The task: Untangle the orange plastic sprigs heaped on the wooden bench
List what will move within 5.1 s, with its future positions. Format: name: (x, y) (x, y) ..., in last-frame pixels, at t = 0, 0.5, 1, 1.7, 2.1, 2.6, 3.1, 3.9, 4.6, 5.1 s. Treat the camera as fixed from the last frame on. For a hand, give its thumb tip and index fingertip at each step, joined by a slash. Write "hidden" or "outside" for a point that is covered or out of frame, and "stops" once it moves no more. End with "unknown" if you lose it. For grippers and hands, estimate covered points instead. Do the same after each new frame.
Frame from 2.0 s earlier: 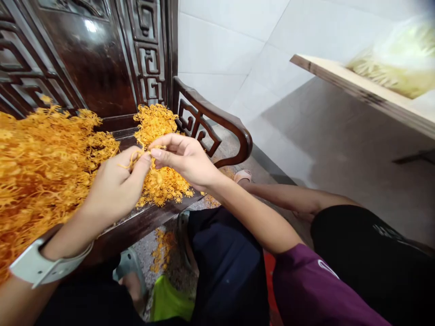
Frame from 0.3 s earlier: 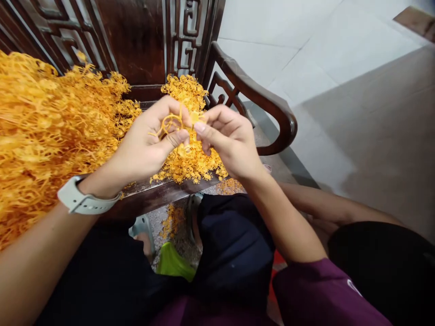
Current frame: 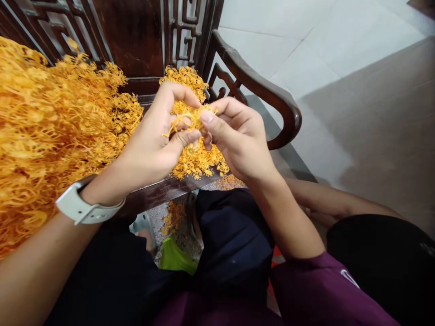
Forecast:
orange plastic sprig: (182, 124) (188, 123) (196, 121) (171, 125) (180, 138) (183, 151) (184, 126) (180, 141) (178, 161) (164, 137)
left hand: (205, 130)/(197, 109) (204, 134)/(204, 125) (219, 125)/(203, 138) (185, 132)/(183, 148) (187, 147)/(176, 157) (188, 148)/(175, 158) (194, 132)/(184, 151) (205, 143)/(196, 128) (194, 138)/(189, 146) (173, 106)/(179, 116)
right hand: (201, 109)/(207, 122) (218, 101)/(222, 104) (217, 99)/(219, 113) (221, 104)/(229, 108) (226, 93)/(213, 107) (227, 88)/(223, 115) (216, 108)/(219, 118) (209, 121)/(208, 122) (190, 129)/(202, 130) (200, 125)/(205, 121)

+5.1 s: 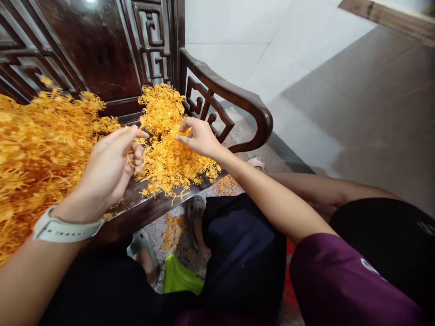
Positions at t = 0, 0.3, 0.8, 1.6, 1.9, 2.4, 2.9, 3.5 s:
orange plastic sprig: (136, 158) (126, 137) (130, 123) (273, 161) hidden hidden hidden hidden
left hand: (140, 128)/(147, 137) (78, 99)/(102, 113) (45, 82)/(79, 109) (111, 129)/(112, 128) (134, 144)/(123, 142) (119, 141)/(123, 131) (104, 138)/(107, 132) (108, 148)/(102, 134)
right hand: (179, 138)/(183, 134) (161, 124)/(161, 138) (193, 126)/(186, 125) (260, 173)/(265, 174) (229, 174)/(228, 173) (148, 159)/(143, 153) (140, 151)/(134, 137) (127, 108)/(135, 112)

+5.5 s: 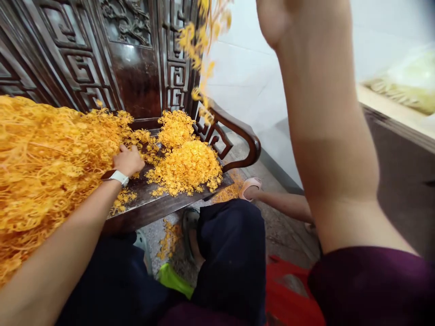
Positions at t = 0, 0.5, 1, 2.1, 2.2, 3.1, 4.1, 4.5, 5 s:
long branching orange plastic sprig: hidden (182, 206) (169, 184) (183, 190) (181, 191) (171, 193) (164, 186) (173, 199) (174, 185)
left hand: (142, 159)/(135, 152) (191, 170)/(187, 169) (185, 180)/(181, 185) (183, 173)/(180, 182) (183, 174)/(180, 186) (185, 168)/(176, 188) (180, 160)/(174, 173) (192, 175)/(178, 185) (197, 179)/(188, 175)

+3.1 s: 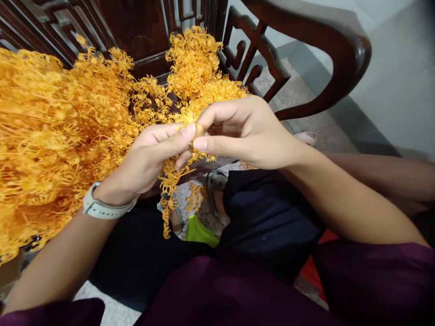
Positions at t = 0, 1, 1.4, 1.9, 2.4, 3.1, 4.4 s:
long branching orange plastic sprig: (171, 174) (167, 158) (181, 176) (176, 158) (174, 164) (179, 183) (169, 165)
left hand: (194, 126)/(182, 162) (187, 113)/(180, 137) (209, 138)/(187, 156) (216, 146)/(201, 139) (195, 128)/(194, 142) (192, 157)/(181, 175) (171, 86)/(188, 91)
right hand: (196, 147)/(201, 146) (217, 93)/(229, 85) (200, 105)/(206, 113) (191, 109)/(210, 114) (189, 107)/(207, 111) (197, 157)/(201, 148) (162, 140)/(172, 133)

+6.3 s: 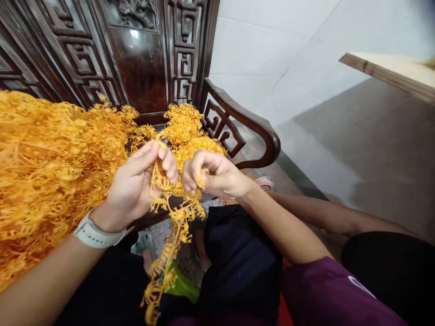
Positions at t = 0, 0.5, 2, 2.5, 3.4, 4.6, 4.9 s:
long branching orange plastic sprig: (173, 213) (161, 180) (195, 181) (209, 188) (225, 167) (212, 155) (202, 166)
left hand: (167, 143)/(162, 162) (165, 145)/(170, 148) (193, 171)/(181, 162) (202, 168)/(189, 164) (184, 156)/(185, 145) (199, 149)/(194, 153) (202, 151)/(193, 152)
right hand: (200, 185)/(200, 180) (210, 142)/(211, 139) (197, 166)/(189, 160) (207, 159)/(204, 163) (229, 135)/(224, 140) (214, 133)/(210, 140) (203, 142)/(204, 157)

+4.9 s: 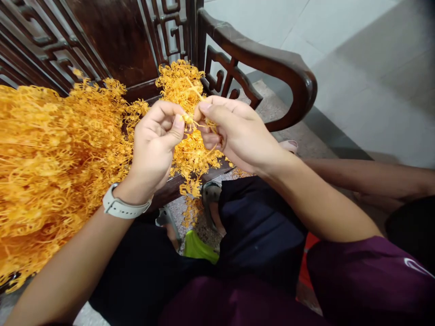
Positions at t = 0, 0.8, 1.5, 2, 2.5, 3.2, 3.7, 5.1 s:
long branching orange plastic sprig: (197, 136) (218, 157) (245, 140) (278, 88) (281, 80) (369, 82) (246, 172) (97, 177)
left hand: (193, 113)/(182, 117) (201, 142)/(191, 138) (179, 103)/(177, 106) (182, 120)/(181, 113) unknown
right hand: (191, 98)/(198, 121) (195, 146)/(208, 146) (243, 58)/(242, 69) outside unknown

